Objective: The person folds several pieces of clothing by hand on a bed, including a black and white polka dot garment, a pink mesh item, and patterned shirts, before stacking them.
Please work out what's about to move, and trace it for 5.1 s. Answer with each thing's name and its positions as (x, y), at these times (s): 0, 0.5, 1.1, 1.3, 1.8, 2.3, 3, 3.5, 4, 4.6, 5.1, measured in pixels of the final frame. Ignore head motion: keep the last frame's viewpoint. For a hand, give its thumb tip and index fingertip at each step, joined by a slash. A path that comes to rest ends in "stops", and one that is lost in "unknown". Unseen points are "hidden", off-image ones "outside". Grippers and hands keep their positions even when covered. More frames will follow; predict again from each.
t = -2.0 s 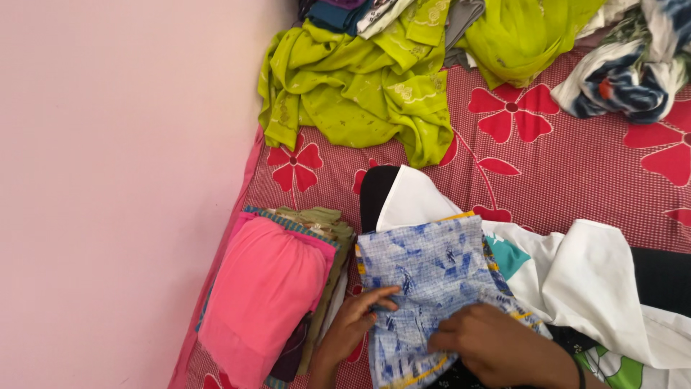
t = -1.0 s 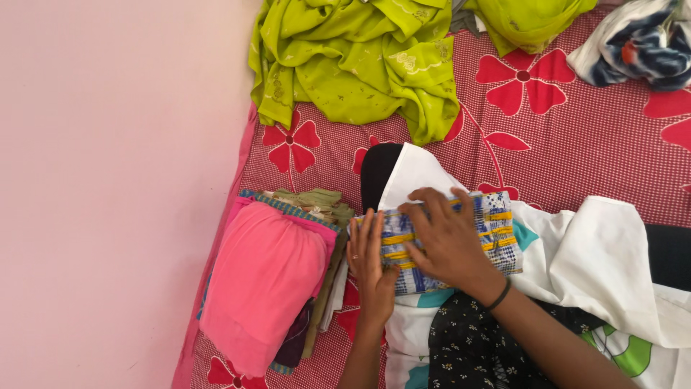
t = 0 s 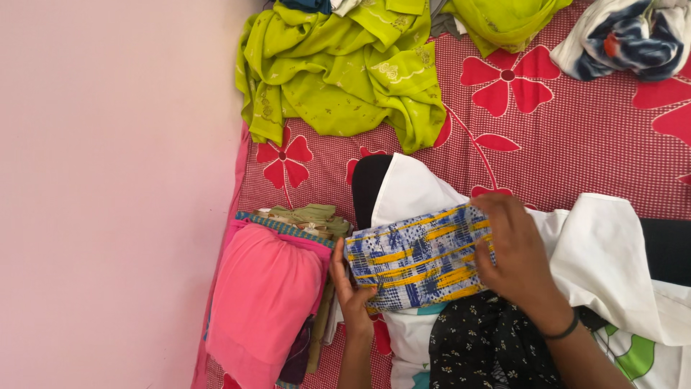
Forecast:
blue and yellow patterned garment: (421, 259) (414, 265) (408, 212) (413, 220) (391, 213) (401, 211) (431, 216) (387, 229) (262, 290) (257, 297) (228, 297)
left hand: (373, 293)/(340, 243) (364, 322)/(329, 259) (403, 218)/(404, 168) (405, 224)/(417, 179) (394, 239)/(384, 191) (396, 229)/(381, 188) (399, 214)/(386, 171) (394, 214)/(383, 187) (245, 292)/(245, 286) (247, 298)/(248, 282) (295, 293)/(254, 281)
right hand: (482, 243)/(477, 202) (385, 318)/(381, 250) (466, 214)/(459, 190) (496, 240)/(491, 220) (431, 223)/(415, 177) (438, 195)/(431, 151) (500, 200)/(495, 183) (504, 182)/(498, 174) (508, 167)/(496, 161) (342, 206)/(315, 197) (274, 263)/(235, 237)

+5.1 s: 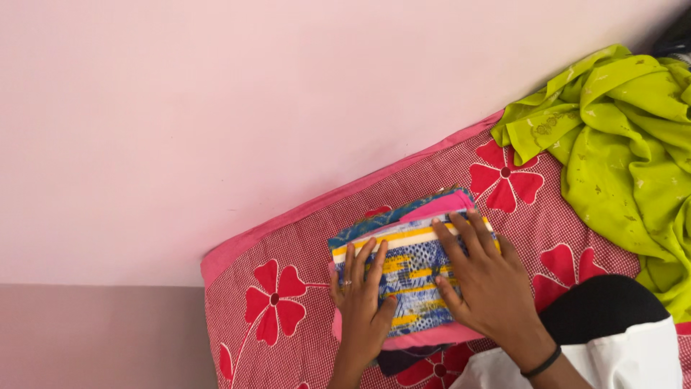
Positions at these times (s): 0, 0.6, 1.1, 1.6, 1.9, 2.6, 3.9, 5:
left hand: (398, 295)/(383, 246) (406, 301)/(382, 267) (408, 301)/(384, 256) (377, 293)/(367, 241) (367, 293)/(364, 242) outside (642, 198)/(663, 176) (627, 186)/(642, 167)
right hand: (434, 273)/(439, 220) (449, 272)/(448, 221) (446, 275)/(448, 225) (627, 367)/(665, 335) outside outside outside unknown

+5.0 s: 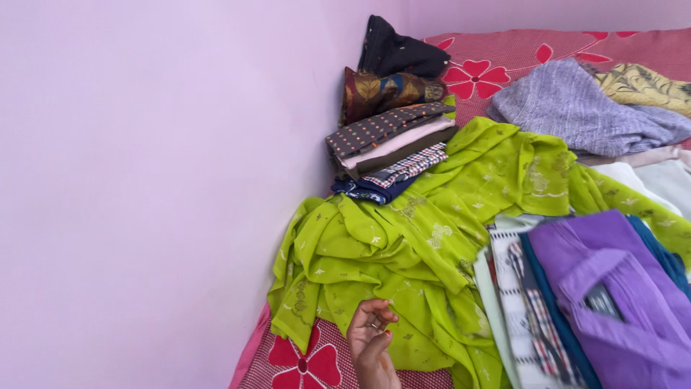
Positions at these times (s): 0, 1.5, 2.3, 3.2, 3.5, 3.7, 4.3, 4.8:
stack of folded clothes with brown dotted top: (391, 149) (391, 141) (484, 310) (478, 306) stops
left hand: (391, 335)/(387, 304) (362, 346)/(348, 328) (424, 337)/(425, 308) outside outside outside outside outside

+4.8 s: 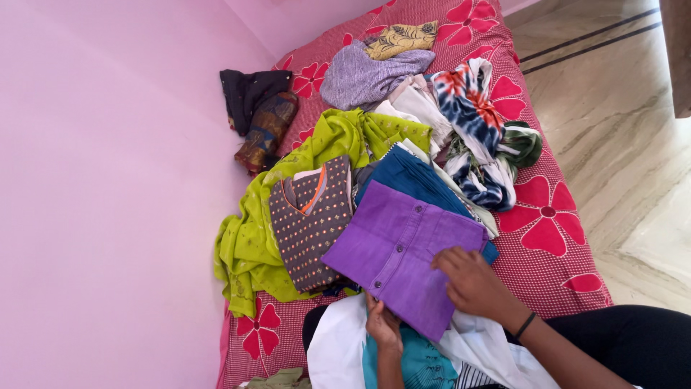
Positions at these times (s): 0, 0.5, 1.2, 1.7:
purple buttoned garment: (405, 257) (401, 271) (340, 355) outside
left hand: (383, 303)/(371, 285) (392, 314)/(371, 291) outside/(293, 374) outside
right hand: (450, 287)/(436, 266) (473, 257)/(471, 240) (438, 355)/(438, 343) outside/(404, 384)

